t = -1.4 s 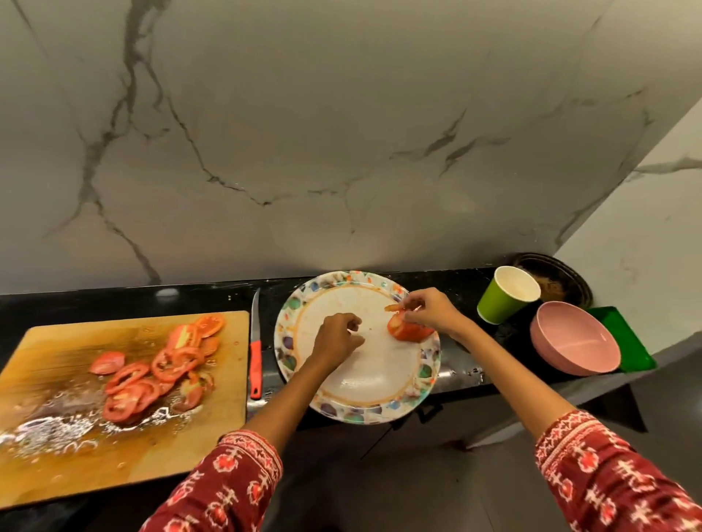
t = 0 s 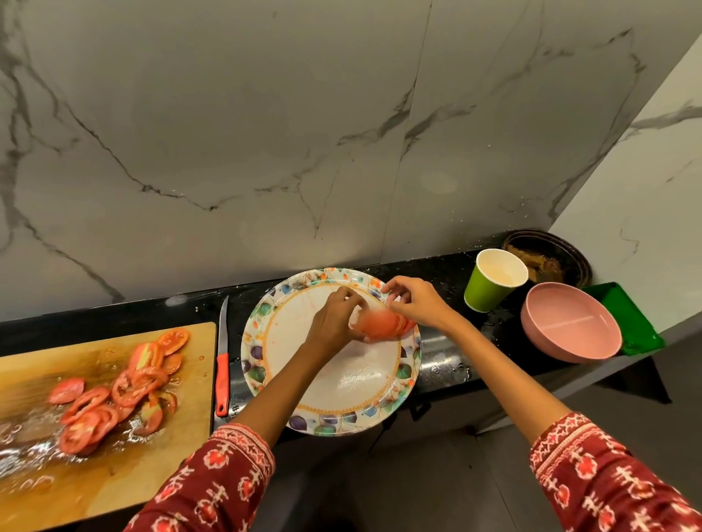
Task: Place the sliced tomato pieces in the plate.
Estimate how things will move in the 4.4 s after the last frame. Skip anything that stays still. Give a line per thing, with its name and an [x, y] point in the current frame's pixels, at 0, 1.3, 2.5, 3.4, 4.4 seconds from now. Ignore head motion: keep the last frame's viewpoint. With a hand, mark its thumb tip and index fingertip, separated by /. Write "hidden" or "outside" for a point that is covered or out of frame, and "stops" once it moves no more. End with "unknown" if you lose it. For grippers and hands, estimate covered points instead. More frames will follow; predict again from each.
tomato slice with yellow core: [145, 358] [145, 358] [145, 358] [133, 353] [12, 387]
left hand: [371, 333]/[365, 306] [378, 339]/[364, 304] [192, 365]/[191, 342] [29, 392]/[32, 370] outside
right hand: [386, 303]/[382, 293] [403, 313]/[400, 300] [271, 335]/[264, 327] [139, 347]/[138, 340] [60, 365]/[65, 357]

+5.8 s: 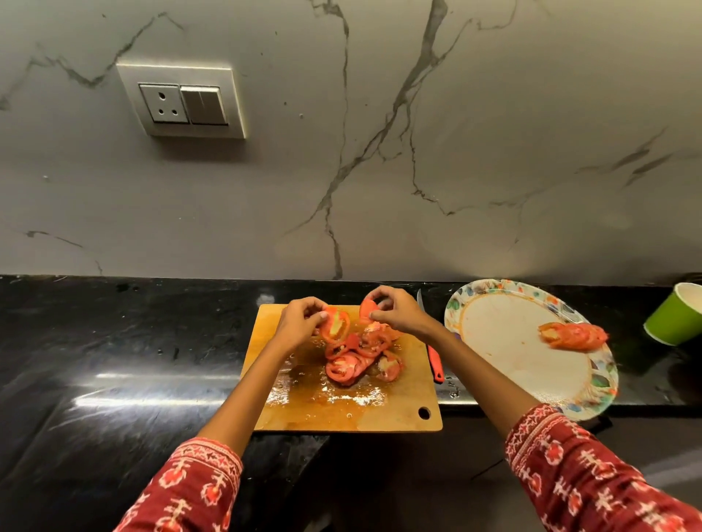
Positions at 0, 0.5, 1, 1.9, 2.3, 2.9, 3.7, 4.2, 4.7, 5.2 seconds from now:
tomato slice with yellow core: [335, 326] [456, 327] [548, 333] [549, 336] hidden hidden hidden hidden hidden hidden
small round tomato slice: [369, 309] [516, 325] [610, 326] [568, 318] [547, 336] stops
hollow tomato ring: [341, 348] [341, 348] [341, 348] [341, 348] [341, 348] [341, 348] [341, 348] [335, 349] [335, 348] [347, 328]
tomato ring slice: hidden hidden hidden hidden hidden hidden hidden [360, 339] [387, 345] [395, 355]
left hand: [325, 311]/[329, 309] [445, 314]/[453, 315] [543, 315]/[549, 320] [539, 348]/[520, 306] [536, 344]/[520, 317] [418, 327]/[414, 313] [307, 329]/[306, 316] [324, 339]/[324, 324] [333, 350]/[333, 346] [341, 329]/[341, 327]
right hand: [371, 317]/[368, 304] [521, 320]/[525, 320] [615, 325]/[614, 322] [574, 313]/[574, 310] [553, 322]/[550, 320] [470, 312]/[470, 314] [340, 367]/[341, 349] [364, 340]/[360, 339] [391, 337]/[387, 324] [394, 346]/[391, 335]

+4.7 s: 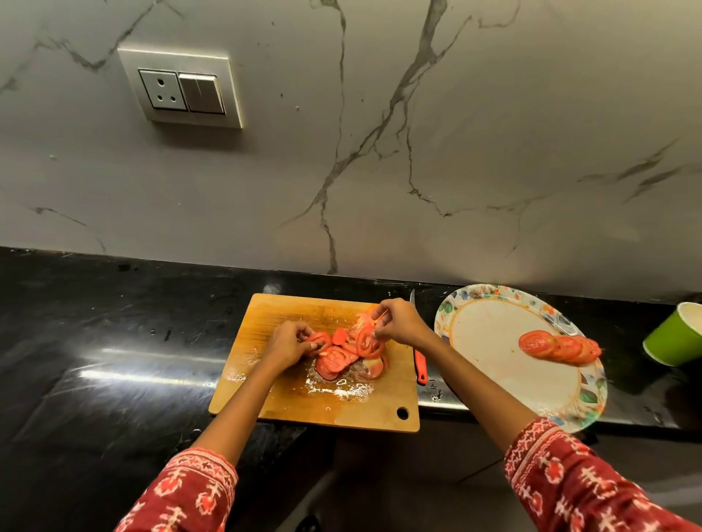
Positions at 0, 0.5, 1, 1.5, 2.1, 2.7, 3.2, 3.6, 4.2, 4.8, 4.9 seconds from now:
hollow tomato ring: [318, 342] [329, 324] [390, 318] [488, 331] [524, 334] [536, 342] [539, 343] [531, 343] stops
tomato ring slice: [370, 342] [377, 352] [421, 320] [545, 340] [542, 344] hidden hidden hidden hidden hidden hidden
small orange-red tomato ring: hidden hidden hidden hidden hidden hidden hidden hidden [374, 321] [338, 320] [333, 321]
left hand: [316, 343]/[316, 340] [324, 324]/[324, 321] [379, 319]/[382, 317] [474, 329]/[475, 325] [509, 329]/[513, 329] [540, 359]/[523, 322] [542, 359]/[527, 324] [474, 334]/[468, 312] [325, 338]/[324, 321] [332, 325]/[333, 310] [330, 321]/[333, 314]
right hand: [375, 334]/[372, 322] [376, 344]/[374, 332] [429, 319]/[427, 315] [553, 335]/[549, 328] [530, 324]/[529, 317] [559, 319]/[554, 318] [580, 326]/[574, 322] [526, 311]/[520, 308] [382, 327]/[376, 321] [349, 318]/[347, 314] [342, 319]/[339, 315]

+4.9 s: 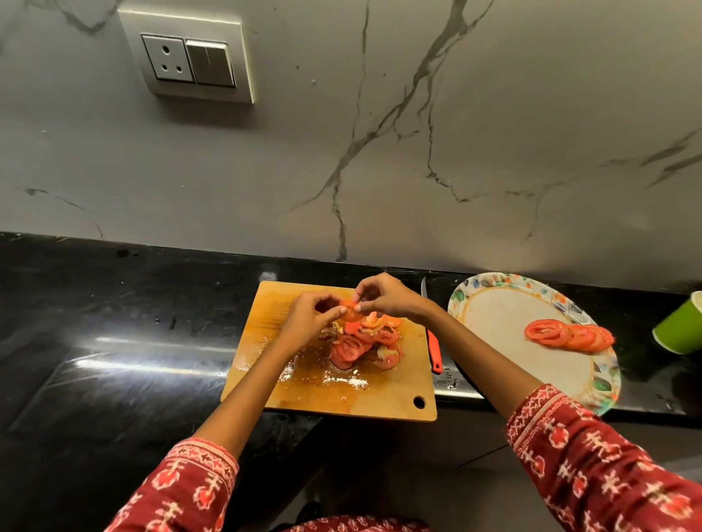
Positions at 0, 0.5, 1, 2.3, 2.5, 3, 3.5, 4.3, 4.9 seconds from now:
small orange-red tomato ring: [349, 309] [327, 321] [334, 316] [518, 323] [536, 316] [540, 331] stops
red tomato slice: [348, 348] [344, 348] [367, 325] [544, 331] [556, 332] hidden hidden hidden hidden
round orange-red tomato slice: [389, 302] [389, 302] [389, 302] [389, 302] [389, 302] [389, 302] [389, 302] [383, 298] [347, 313]
left hand: [344, 310]/[346, 302] [323, 318]/[327, 312] [327, 311]/[331, 301] [509, 320]/[510, 315] [524, 316]/[522, 311] [539, 342]/[527, 312] [508, 331]/[498, 307] [324, 315]/[323, 296] [334, 310]/[338, 298]
right hand: [357, 307]/[354, 303] [341, 350]/[356, 330] [370, 323]/[371, 316] [554, 315]/[556, 314] [548, 312]/[545, 307] [544, 321]/[545, 318] [555, 301]/[555, 308] [389, 304]/[374, 290] [353, 306]/[349, 298]

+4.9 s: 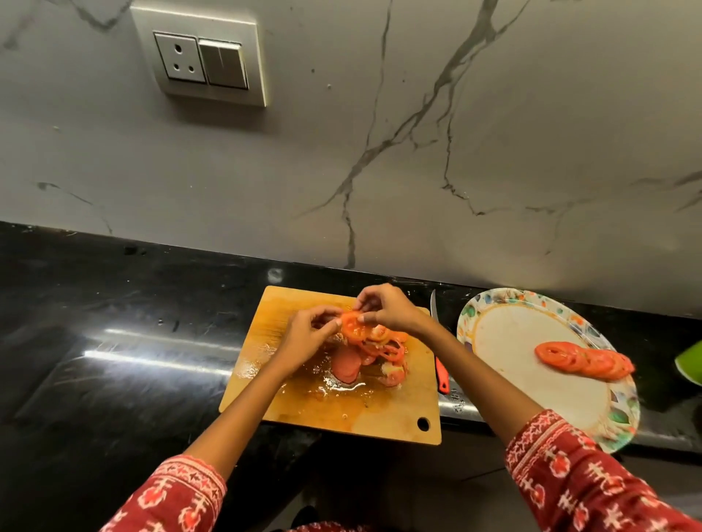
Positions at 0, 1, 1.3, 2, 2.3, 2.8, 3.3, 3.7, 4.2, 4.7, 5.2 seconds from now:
round orange-red tomato slice: [352, 325] [321, 331] [321, 335] [312, 334] [321, 340] [378, 326] [489, 334] [513, 339] [527, 342] [537, 345] [536, 348]
thin tomato ring: hidden hidden hidden hidden [358, 342] [423, 333] [541, 349] [556, 351] stops
left hand: [339, 322]/[344, 309] [310, 330]/[312, 317] [308, 335]/[310, 325] [302, 336]/[305, 333] [310, 335]/[315, 331] [367, 323]/[367, 315] [478, 335]/[480, 331] [505, 344]/[501, 338] [519, 346]/[520, 340] [549, 363]/[535, 329] [541, 368]/[527, 327]
right hand: [359, 318]/[355, 310] [331, 347]/[327, 329] [334, 346]/[329, 330] [344, 359]/[356, 350] [352, 352]/[357, 349] [432, 334]/[432, 331] [555, 352]/[553, 347] [563, 346]/[565, 342] [546, 324]/[548, 324] [552, 335]/[550, 334] [556, 332]/[558, 334]

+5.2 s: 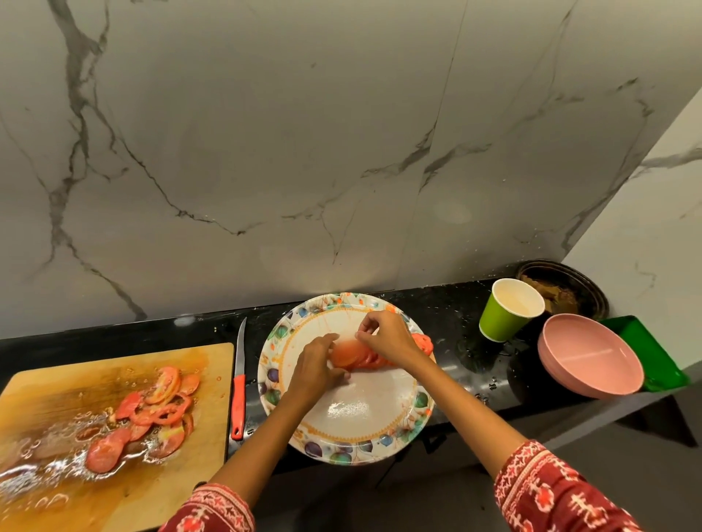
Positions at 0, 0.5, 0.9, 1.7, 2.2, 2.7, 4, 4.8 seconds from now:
pale-cored tomato slice: [163, 385] [163, 385] [164, 382] [79, 353] [24, 401] [47, 399] [301, 352] [340, 350]
red tomato end slice: [105, 453] [105, 453] [105, 453] [105, 453] [105, 453] [112, 427] [347, 344] hidden
left hand: [350, 373]/[337, 333] [238, 371]/[239, 351] [86, 421]/[85, 396] [56, 388]/[72, 384] [17, 408]/[17, 398] [18, 407]/[26, 394] [290, 342]/[302, 343] [333, 367]/[326, 320]
right hand: [357, 333]/[360, 333] [269, 362]/[274, 366] [168, 379]/[177, 371] [89, 354]/[83, 350] [83, 436]/[81, 425] [104, 431]/[98, 421] [358, 338]/[354, 333] [353, 333]/[351, 333]

